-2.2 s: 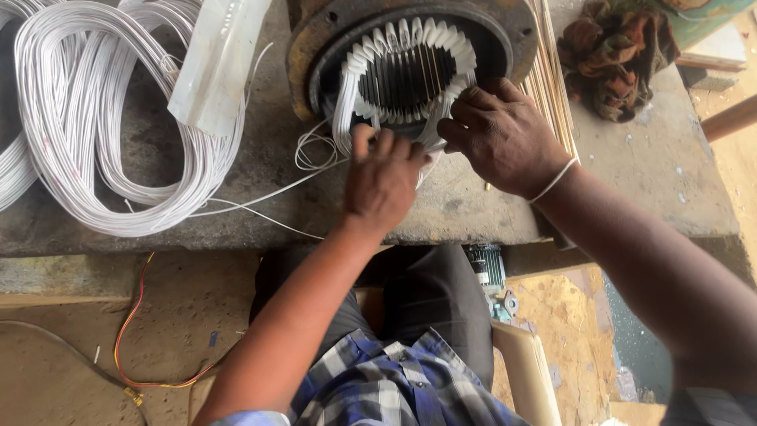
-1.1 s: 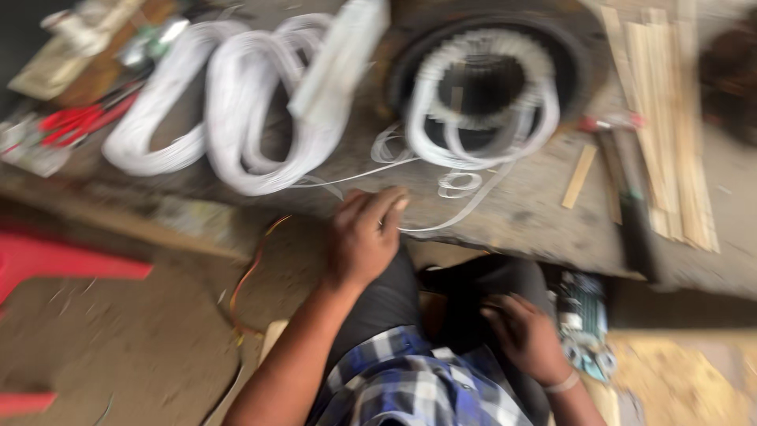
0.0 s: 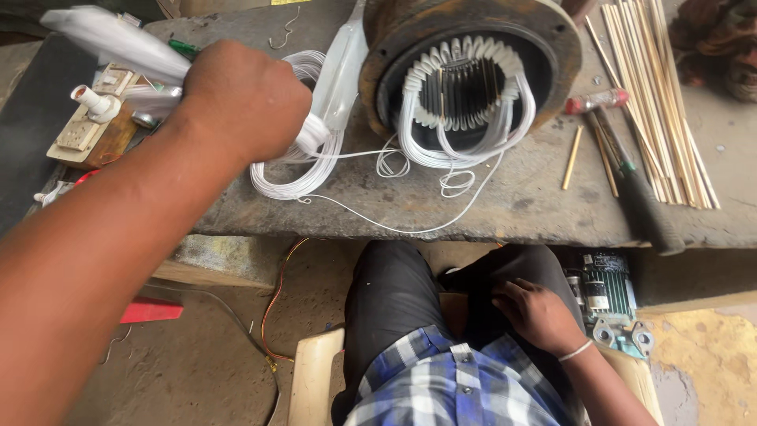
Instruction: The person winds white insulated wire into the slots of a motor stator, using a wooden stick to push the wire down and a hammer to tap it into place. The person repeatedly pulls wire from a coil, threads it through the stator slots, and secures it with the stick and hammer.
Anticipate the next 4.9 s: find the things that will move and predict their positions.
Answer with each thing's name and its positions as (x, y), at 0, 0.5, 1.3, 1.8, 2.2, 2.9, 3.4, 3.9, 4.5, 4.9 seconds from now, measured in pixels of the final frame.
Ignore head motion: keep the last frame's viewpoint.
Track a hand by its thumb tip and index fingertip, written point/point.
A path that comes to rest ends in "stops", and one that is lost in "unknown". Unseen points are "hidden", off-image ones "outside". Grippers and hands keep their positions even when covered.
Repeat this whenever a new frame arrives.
thick bundle of white wire coils: (183, 80) (326, 356) (393, 372) (424, 371) (420, 369) (387, 332) (391, 341) (355, 360) (284, 311) (338, 337)
thin white wire coil: hidden hidden hidden hidden hidden hidden (439, 328) (522, 380) (503, 357) (488, 360)
left hand: (266, 123)/(265, 119) (357, 324)/(339, 296) (445, 414)/(408, 368) (492, 405)/(457, 364) outside/(460, 397) (404, 329)/(415, 314) (396, 342)/(398, 308) (351, 353)/(360, 360) (190, 284)/(261, 300) (310, 314)/(336, 313)
right hand: (497, 303)/(498, 292) (494, 302)/(492, 290) (431, 180)/(435, 183) (510, 198)/(506, 193) (451, 197)/(450, 177) (504, 332)/(496, 336) (442, 342)/(431, 334) (428, 357)/(428, 288) (420, 300)/(410, 285) (377, 315)/(362, 271)

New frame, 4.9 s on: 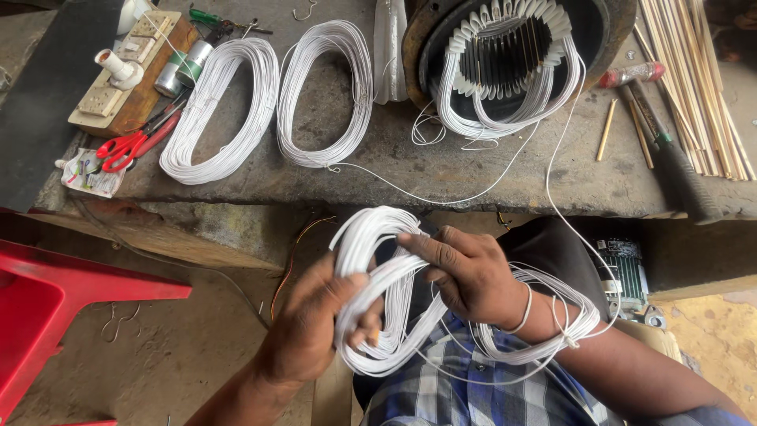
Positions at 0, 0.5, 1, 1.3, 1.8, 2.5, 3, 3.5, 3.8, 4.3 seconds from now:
thick bundle of white wire coils: (384, 290) (323, 286) (378, 297) (403, 299) (399, 298) (138, 142) (325, 101) stops
thin white wire coil: (536, 315) (583, 323) (577, 328) (576, 329) (591, 330) (631, 329) (623, 337) (613, 360) outside outside
left hand: (354, 269)/(376, 272) (257, 302)/(291, 274) (374, 308)/(385, 292) (392, 297)/(413, 283) (380, 295)/(406, 279) (130, 150)/(94, 139) (333, 182)/(324, 158) (332, 213)/(341, 172) outside outside/(744, 313)
right hand: (419, 274)/(406, 229) (462, 283)/(463, 284) (416, 311)/(413, 289) (416, 302)/(414, 276) (436, 306)/(427, 280) (520, 422)/(467, 387) (493, 417)/(455, 395) (461, 422)/(437, 408) outside (728, 410)/(596, 380)

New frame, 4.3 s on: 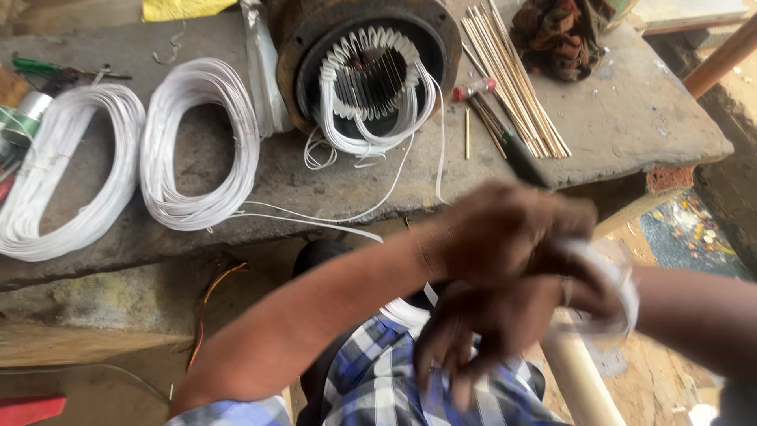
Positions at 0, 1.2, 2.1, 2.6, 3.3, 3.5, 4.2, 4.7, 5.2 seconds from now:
thin white wire coil: (591, 290) (457, 244) (423, 216) (372, 224) (438, 254) (436, 254) (368, 258) (350, 258) (348, 247)
left hand: (590, 273)/(574, 246) (460, 224)/(448, 221) (423, 240)/(432, 153) (309, 192)/(305, 124) (464, 255)/(462, 235) (435, 219)/(423, 215) (311, 215)/(306, 207) (281, 189)/(279, 187) (277, 209)/(297, 209)
right hand: (573, 313)/(489, 325) (475, 225)/(480, 220) (456, 304)/(470, 160) (441, 310)/(469, 222) (484, 225)/(462, 214) (459, 224)/(445, 215) (371, 232)/(384, 238) (377, 241)/(385, 243) (403, 241)/(407, 251)

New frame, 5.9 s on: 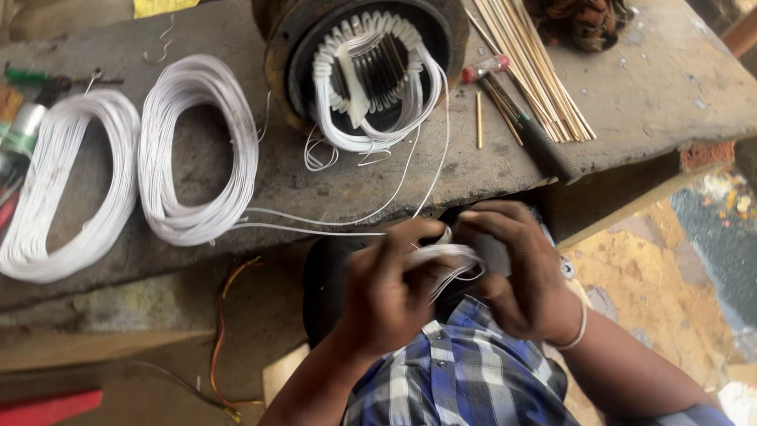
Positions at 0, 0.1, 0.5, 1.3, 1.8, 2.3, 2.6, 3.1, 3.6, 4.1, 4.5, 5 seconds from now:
thin white wire coil: (444, 266) (464, 265) (470, 261) (454, 268) (455, 228) (462, 241) (475, 271) (464, 232) (453, 230) (426, 233) (423, 246) (431, 249)
left hand: (434, 257)/(426, 227) (468, 258)/(452, 222) (410, 255)/(435, 260) (427, 225)/(428, 234) (402, 236)/(414, 245) (391, 267)/(397, 238) (462, 262)/(479, 282) (454, 226)/(485, 229) (440, 236)/(456, 241) (403, 244)/(423, 233) (390, 251)/(401, 251) (411, 251)/(420, 271)
right hand: (481, 268)/(479, 215) (473, 252)/(465, 234) (521, 205)/(506, 202) (500, 184)/(481, 200) (506, 134)/(487, 160) (533, 174)/(511, 189) (511, 221)/(492, 201) (514, 185)/(494, 175) (506, 213)/(481, 216) (469, 215)/(447, 201) (471, 233)/(467, 231) (484, 236)/(467, 248)

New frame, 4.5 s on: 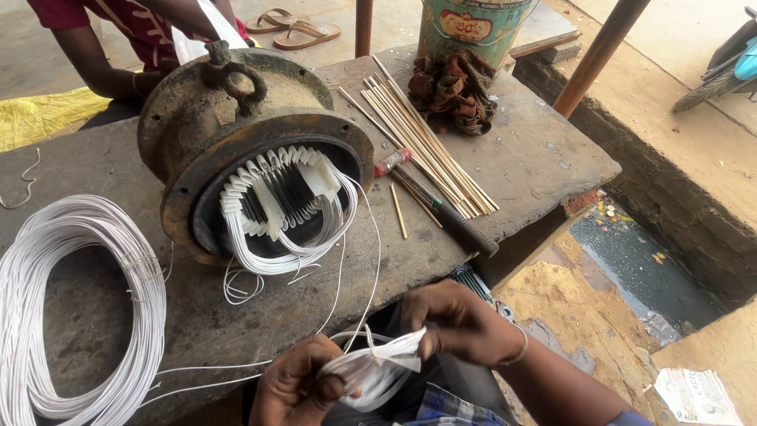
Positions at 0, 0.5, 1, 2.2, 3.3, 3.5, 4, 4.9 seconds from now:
thin white wire coil: (373, 367) (382, 370) (386, 360) (369, 297) (387, 292) (383, 281) (371, 264) (360, 261)
left hand: (338, 380)/(350, 372) (362, 385)/(375, 398) (359, 375)/(362, 381) (280, 220)/(300, 207) (325, 262)/(306, 233) (328, 253)/(306, 222) (316, 243)/(297, 218) (323, 262)/(297, 223)
right hand: (417, 348)/(413, 340) (430, 344)/(416, 354) (440, 331)/(413, 331) (379, 253)/(368, 215) (377, 226)/(343, 211) (380, 216)/(342, 200) (366, 212)/(341, 203) (366, 219)/(341, 207)

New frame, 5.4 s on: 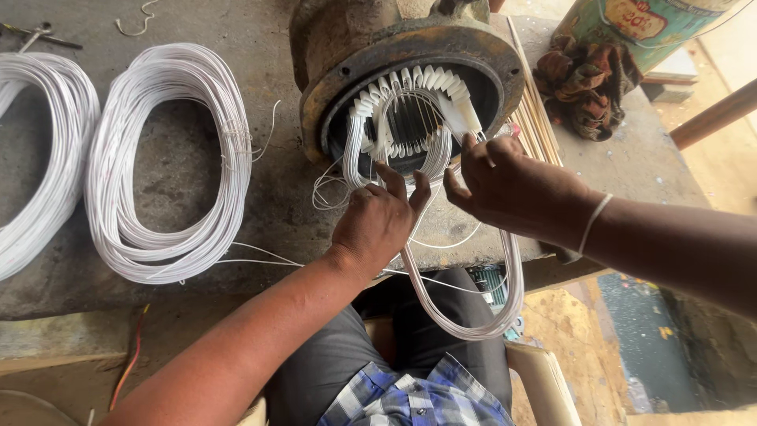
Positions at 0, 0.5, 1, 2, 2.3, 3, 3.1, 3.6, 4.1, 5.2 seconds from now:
thin white wire coil: (447, 217) (454, 215) (451, 212) (440, 213) (441, 212) (447, 213) (448, 211) (447, 206) (449, 199) (436, 190)
left hand: (387, 201)/(418, 167) (395, 195)/(439, 177) (404, 173)/(400, 151) (376, 151)/(384, 118) (381, 225)/(400, 174) (377, 202)/(433, 172) (379, 202)/(429, 168) (383, 201)/(416, 165) (390, 201)/(402, 163) (379, 200)/(382, 163)
right hand: (483, 187)/(455, 162) (492, 178)/(452, 166) (483, 180)/(465, 148) (471, 167)/(468, 148) (471, 166)/(467, 155) (486, 181)/(438, 158) (485, 179)/(438, 155) (486, 167)/(451, 146) (482, 173)/(460, 150) (469, 179)/(471, 156)

